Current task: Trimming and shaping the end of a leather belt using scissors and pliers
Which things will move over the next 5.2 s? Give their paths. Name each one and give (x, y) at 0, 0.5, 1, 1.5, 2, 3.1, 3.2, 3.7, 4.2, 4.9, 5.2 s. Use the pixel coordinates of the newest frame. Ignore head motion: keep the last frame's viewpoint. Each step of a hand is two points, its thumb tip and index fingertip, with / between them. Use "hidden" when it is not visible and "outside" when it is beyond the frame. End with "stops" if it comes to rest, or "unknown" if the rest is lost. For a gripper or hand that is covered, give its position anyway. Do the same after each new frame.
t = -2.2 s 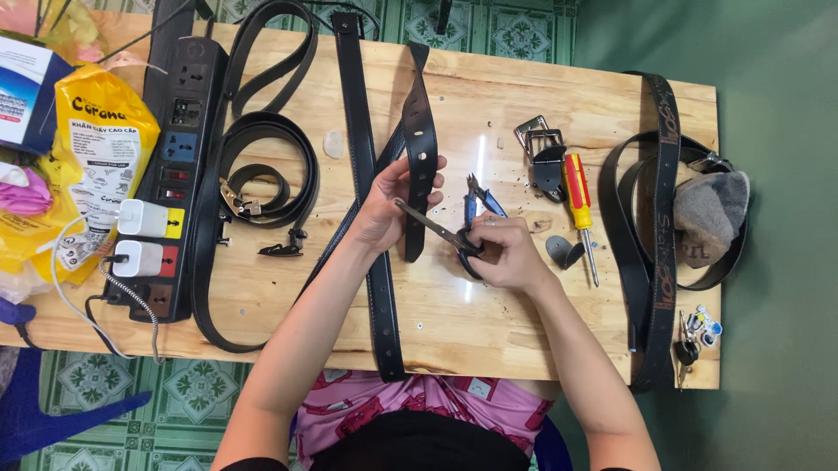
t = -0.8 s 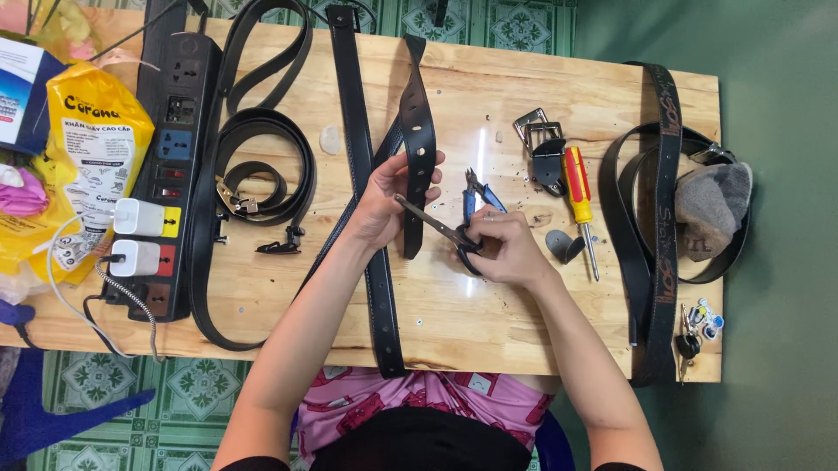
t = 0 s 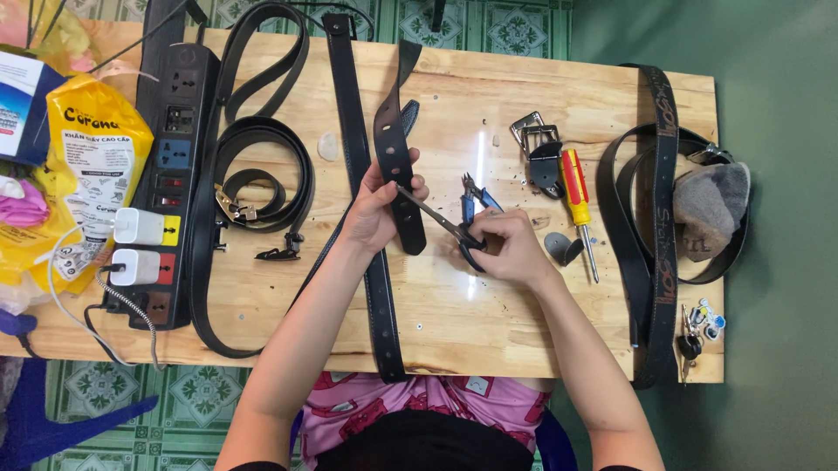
black-handled scissors: (452, 229) (455, 232) (458, 232) (461, 232) (461, 235) (478, 177) (478, 179) (474, 181) stops
left hand: (395, 187)/(395, 156) (401, 183)/(387, 159) (406, 179)/(386, 159) (410, 181)/(389, 159) (408, 176)/(389, 158) (418, 178)/(408, 134) (424, 182)/(411, 135) (419, 181)/(408, 136) stops
right hand: (459, 249)/(473, 251) (466, 262)/(484, 273) (465, 257)/(482, 276) (467, 257)/(482, 276) (473, 265)/(484, 282) (492, 207)/(512, 195) (490, 209)/(511, 193) (487, 208)/(512, 190) (483, 210)/(502, 195) stops

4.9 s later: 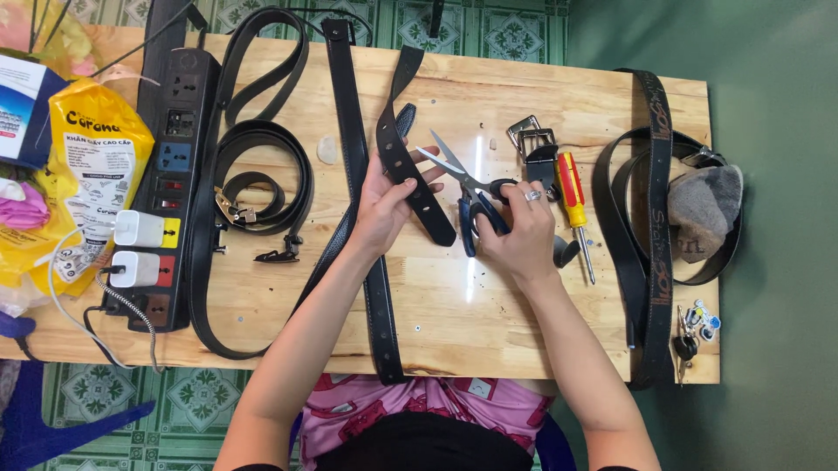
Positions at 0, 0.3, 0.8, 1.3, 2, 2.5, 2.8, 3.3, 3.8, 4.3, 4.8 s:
black-handled scissors: (469, 182) (469, 183) (469, 183) (470, 183) (471, 183) (470, 186) (462, 189) (455, 194) (457, 195) (465, 188) (452, 221)
left hand: (416, 182)/(404, 138) (415, 180)/(404, 138) (415, 180)/(403, 138) (416, 180)/(403, 137) (416, 181)/(404, 138) (423, 191)/(404, 141) (434, 194)/(409, 146) (432, 183)/(403, 146) (429, 180)/(403, 145) (416, 176)/(401, 145) (420, 198)/(404, 143)
right hand: (478, 211)/(496, 199) (478, 213)/(496, 199) (480, 213)/(497, 198) (479, 212)/(494, 199) (479, 213)/(498, 198) (478, 217)/(499, 195) (471, 218)/(496, 195) (468, 217)/(492, 196) (470, 217)/(492, 195) (476, 216)/(499, 195) (458, 245)/(474, 222)

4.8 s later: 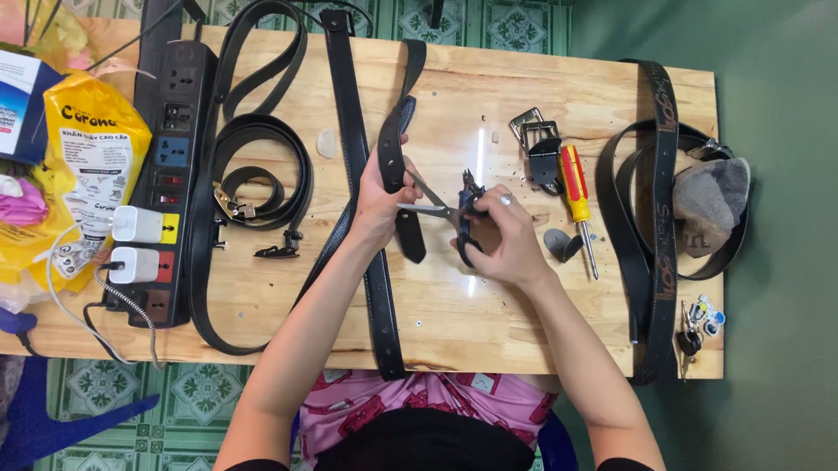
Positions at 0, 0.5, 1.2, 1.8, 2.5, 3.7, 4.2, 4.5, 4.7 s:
left hand: (420, 192)/(404, 135) (434, 203)/(411, 138) stops

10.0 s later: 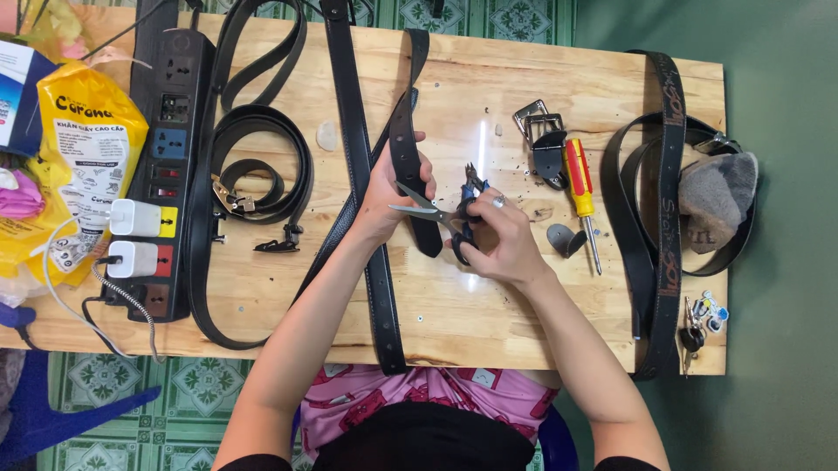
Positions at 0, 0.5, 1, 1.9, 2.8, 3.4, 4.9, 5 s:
black-handled scissors: (446, 216) (447, 214) (447, 216) (448, 216) (447, 217) (447, 216) (461, 184) (460, 182)
left hand: (428, 211)/(423, 134) (427, 210)/(423, 134) (425, 213)/(424, 135) (426, 212)/(423, 135) (424, 211)/(423, 136) (429, 210)/(425, 136) (433, 171)/(412, 134) (430, 166)/(411, 134)
right hand: (457, 239)/(468, 221) (458, 239)/(471, 218) (458, 239)/(471, 219) (459, 238)/(473, 218) (454, 242)/(471, 217) (457, 240)/(474, 218) (476, 204)/(496, 187) (476, 203)/(497, 184)

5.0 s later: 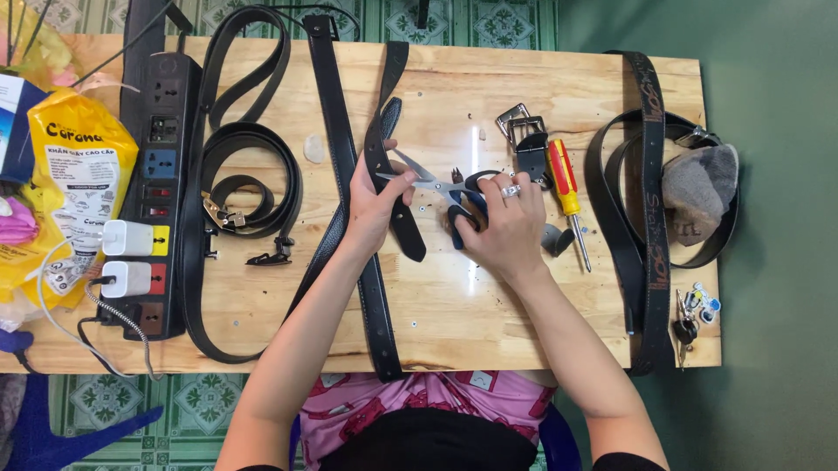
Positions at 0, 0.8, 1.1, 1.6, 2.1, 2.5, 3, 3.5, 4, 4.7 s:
black leather belt with punched holes: (376, 144) (379, 151) (382, 148) (381, 151) (382, 152) (382, 151) (385, 148) (379, 149) (389, 150) (407, 145)
black-handled scissors: (443, 187) (455, 190) (449, 186) (464, 188) (461, 205) (464, 193) (459, 170) (479, 165) (478, 169) (466, 171)
left hand: (413, 174)/(394, 144) (399, 200)/(398, 143) (413, 200)/(399, 145) (418, 199)/(400, 146) (414, 198)/(402, 146) (415, 198)/(402, 146) (424, 196)/(401, 132) (417, 189)/(392, 127) (409, 172)/(403, 138) (419, 178)/(426, 183)
right hand: (460, 207)/(479, 187) (464, 215)/(483, 195) (462, 211)/(479, 193) (468, 208)/(489, 196) (466, 213)/(485, 203) (475, 209)/(490, 199) (476, 201)/(494, 179) (491, 197)/(511, 170) (476, 203)/(496, 186) (473, 204)/(487, 192)

